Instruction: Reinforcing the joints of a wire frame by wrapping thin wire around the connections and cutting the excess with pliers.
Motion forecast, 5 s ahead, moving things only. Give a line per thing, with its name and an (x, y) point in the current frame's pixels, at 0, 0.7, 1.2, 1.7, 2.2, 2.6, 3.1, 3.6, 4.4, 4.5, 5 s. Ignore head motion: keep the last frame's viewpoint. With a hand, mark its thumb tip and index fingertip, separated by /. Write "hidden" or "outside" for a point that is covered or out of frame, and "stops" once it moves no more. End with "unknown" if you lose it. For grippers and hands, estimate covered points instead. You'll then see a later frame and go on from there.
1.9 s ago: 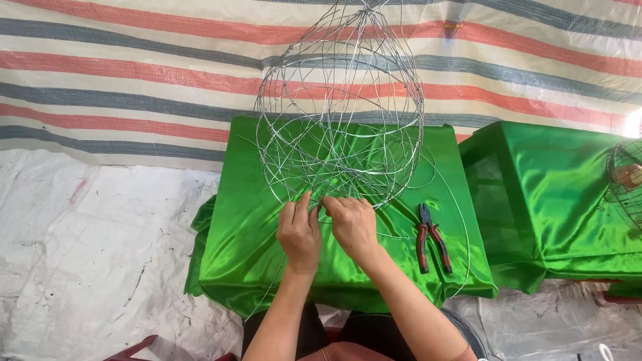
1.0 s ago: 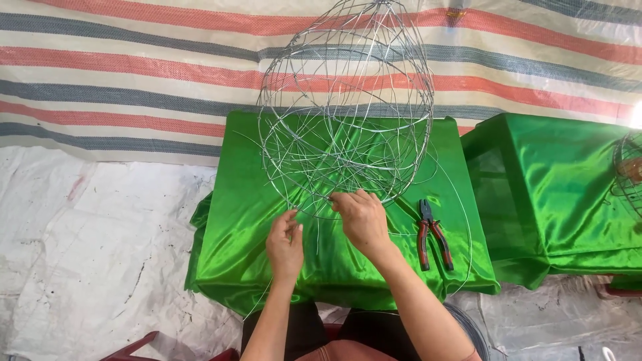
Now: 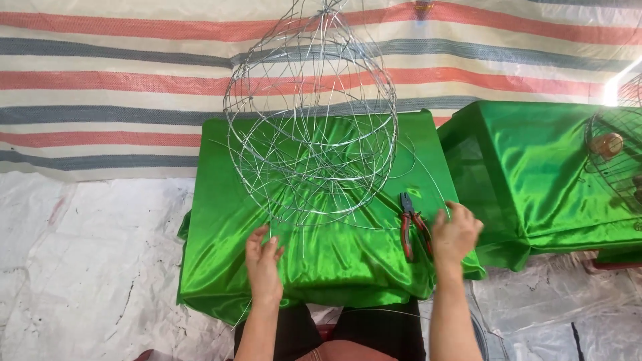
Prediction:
long strand of thin wire: (448, 215) (530, 239) (275, 308) (268, 300) (266, 317) (275, 300) (310, 260) (291, 246) (331, 208) (318, 220) (248, 268)
left hand: (275, 239)/(268, 231) (313, 273)/(319, 268) (158, 310)/(183, 252) outside/(73, 349) (39, 358)/outside (61, 319)/(117, 326) (177, 226)/(196, 228) (107, 236)/(110, 237) (25, 255)/(22, 221) (91, 276)/(102, 232) (119, 261)/(153, 268)
right hand: (441, 211)/(449, 203) (527, 238)/(527, 232) (313, 311)/(303, 310) (318, 295)/(309, 293) (328, 300)/(313, 307) (352, 284)/(337, 292) (367, 250)/(359, 249) (352, 247)/(349, 252) (385, 213)/(379, 207) (368, 216)/(358, 216) (296, 281)/(289, 281)

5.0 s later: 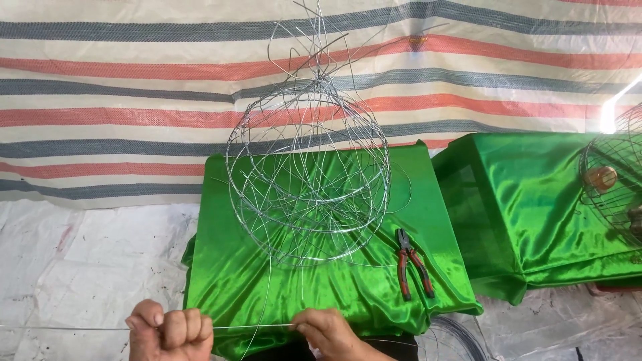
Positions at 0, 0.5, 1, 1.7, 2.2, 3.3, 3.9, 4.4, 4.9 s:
long strand of thin wire: (251, 326) (257, 327) (295, 277) (317, 262) (319, 259) (353, 312) (352, 333) (347, 308) (355, 311)
left hand: (130, 324)/(161, 329) (144, 316)/(172, 314) (274, 324)/(282, 314) (309, 266)/(314, 254) (306, 262)/(313, 253) (323, 270)/(322, 246) (322, 261)/(321, 254) (321, 259)/(321, 256) (324, 254)/(322, 251)
right hand: (298, 326)/(290, 326) (302, 340)/(297, 343) (317, 253)/(310, 253) (325, 262)/(321, 256) (328, 263)/(324, 258) (373, 348)/(373, 358) (368, 355)/(372, 351) (339, 302)/(332, 288) (357, 322)/(359, 290)

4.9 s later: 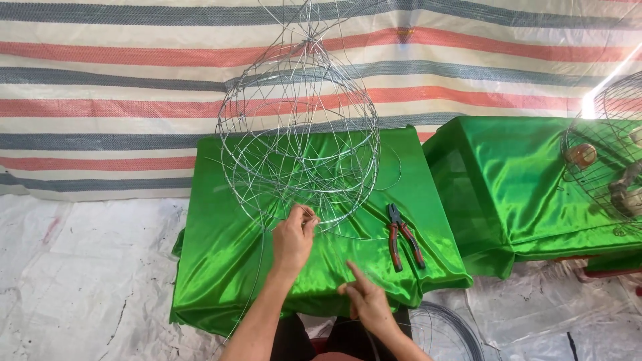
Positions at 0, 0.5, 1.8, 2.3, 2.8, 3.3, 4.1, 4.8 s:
long strand of thin wire: (346, 276) (335, 275) (326, 270) (324, 268) (326, 266) (326, 240) (317, 210) (321, 206)
left hand: (315, 219)/(313, 215) (316, 221)/(312, 215) (316, 226)/(316, 223) (315, 228)/(316, 221) (315, 226)/(314, 220) (315, 225)/(312, 215) (312, 229)/(315, 237) (322, 233)/(314, 230)
right hand: (348, 289)/(350, 259) (350, 300)/(343, 298) (316, 272)/(321, 268) (329, 292)/(322, 285) (331, 280)/(325, 277) (325, 245)/(321, 238) (318, 215)/(312, 211) (320, 208)/(314, 205)

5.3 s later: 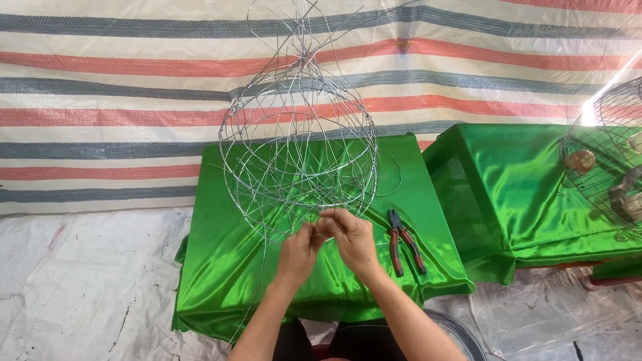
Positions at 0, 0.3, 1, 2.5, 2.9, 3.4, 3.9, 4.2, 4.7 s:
long strand of thin wire: (321, 216) (317, 226) (317, 271) (328, 265) (327, 278) (328, 259) (323, 259) (331, 269) (333, 208)
left hand: (328, 236)/(321, 235) (326, 238)/(322, 236) (296, 244)/(311, 240) (299, 250)/(296, 231) (321, 247)/(312, 214) (319, 240)/(321, 235) (320, 242)/(321, 242) (323, 240)/(323, 243) (324, 245)/(326, 248)
right hand: (325, 218)/(319, 213) (325, 228)/(316, 223) (315, 258)/(313, 250) (323, 284)/(320, 278) (324, 298)/(319, 290) (329, 277)/(318, 270) (329, 268)/(320, 262) (336, 276)/(327, 276) (340, 208)/(331, 206)

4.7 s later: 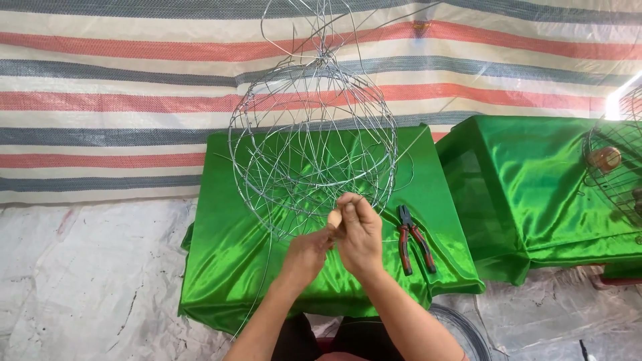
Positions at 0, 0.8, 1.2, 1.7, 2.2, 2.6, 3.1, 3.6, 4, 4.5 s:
red and black pliers: (410, 234) (410, 234) (410, 234) (410, 234) (410, 234) (410, 234) (410, 234) (410, 232) (410, 230) (413, 258)
long strand of thin wire: (343, 204) (321, 201) (339, 215) (345, 242) (335, 257) (344, 232) (348, 214) (336, 240) (337, 239) (331, 236)
left hand: (333, 241)/(335, 244) (344, 242)/(337, 245) (342, 242)/(339, 231) (329, 236)/(338, 233) (333, 243)/(341, 241) (337, 242)/(341, 247) (336, 243)/(345, 234) (334, 245)/(341, 237) (333, 246)/(340, 237) (327, 246)/(334, 250)
right hand: (351, 204)/(342, 202) (329, 210)/(318, 191) (336, 235)/(332, 233) (333, 248)/(329, 250) (328, 267)/(324, 266) (346, 232)/(341, 234) (355, 204)/(345, 207) (405, 256)/(418, 255) (406, 254)/(413, 254) (398, 293)/(394, 262)

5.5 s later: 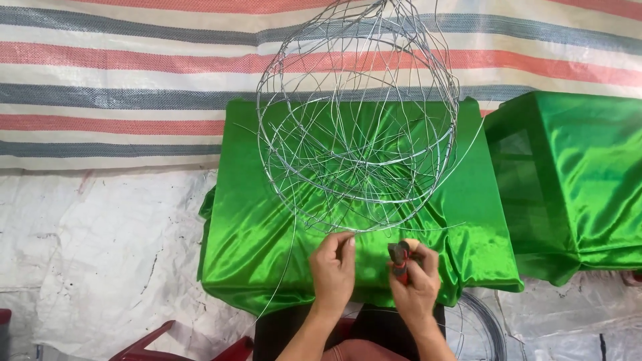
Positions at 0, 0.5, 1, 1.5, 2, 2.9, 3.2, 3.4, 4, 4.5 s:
red and black pliers: (400, 263) (388, 258) (378, 259) (378, 259) (378, 259) (378, 259) (378, 259) (378, 259) (378, 259) hidden
long strand of thin wire: (386, 227) (382, 229) (373, 232) (375, 227) (378, 226) (412, 215) (430, 199) (429, 206) (424, 210) (386, 219)
left hand: (352, 241)/(355, 236) (350, 240)/(355, 237) (344, 234)/(354, 226) (344, 237)/(356, 237) (348, 233)/(349, 228) (334, 238)/(336, 227) (353, 226)/(369, 213) (361, 224)/(370, 219) (354, 240)/(359, 234) (369, 226)/(379, 220)
right hand: (391, 262)/(396, 257) (391, 270)/(392, 255) (372, 233)/(372, 230) (376, 230)/(380, 225) (385, 227)/(388, 224) (374, 227)/(376, 227) (402, 216)/(405, 213) (402, 221)/(405, 217) (396, 222)/(401, 221) (380, 221)/(378, 226)

